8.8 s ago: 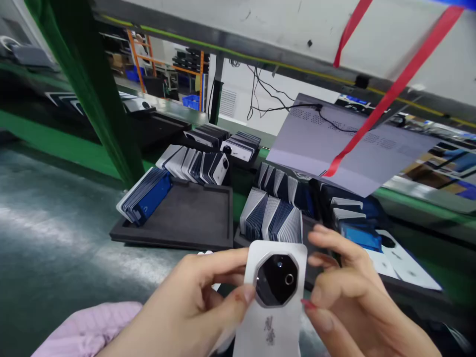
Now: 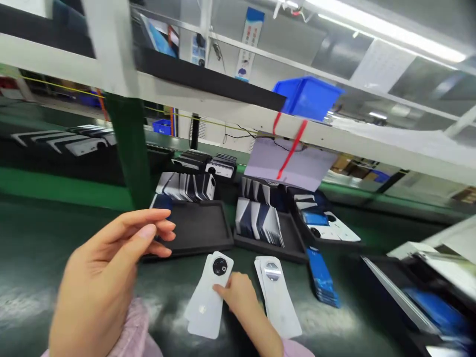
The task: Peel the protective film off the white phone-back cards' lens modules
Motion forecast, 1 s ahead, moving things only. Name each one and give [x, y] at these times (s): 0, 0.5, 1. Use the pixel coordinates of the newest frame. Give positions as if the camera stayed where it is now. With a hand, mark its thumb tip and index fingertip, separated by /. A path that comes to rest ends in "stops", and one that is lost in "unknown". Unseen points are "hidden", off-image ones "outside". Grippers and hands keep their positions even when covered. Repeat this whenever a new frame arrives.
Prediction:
white phone-back card: [210, 296] [205, 281] [239, 303]
right hand: [217, 289]/[222, 288] [197, 285]/[219, 256] [240, 272]/[240, 274]

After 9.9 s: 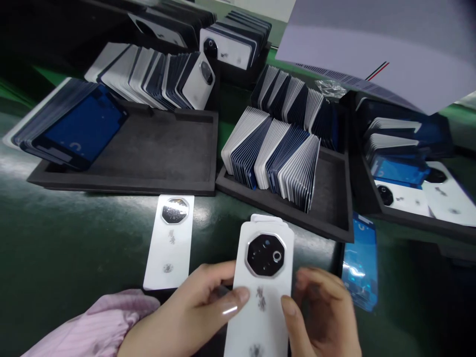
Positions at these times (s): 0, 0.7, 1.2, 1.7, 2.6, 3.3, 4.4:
white phone-back card: [260, 300] [259, 302] [263, 318] [262, 318] [257, 301] [269, 285] [269, 285]
white phone-back card: [170, 241] [170, 241] [170, 241] [170, 241] [170, 241] [171, 242] [241, 302]
left hand: [260, 289]/[274, 282] [259, 293]/[273, 292] [260, 306]/[271, 318] [259, 309]/[271, 321] [256, 295]/[263, 302] [172, 244]/[170, 207] [254, 273]/[244, 288]
right hand: [284, 292]/[293, 284] [265, 307]/[256, 322] [297, 291]/[300, 304] [296, 286]/[295, 291] [275, 283]/[273, 294] [280, 273]/[282, 258] [256, 301]/[253, 319]

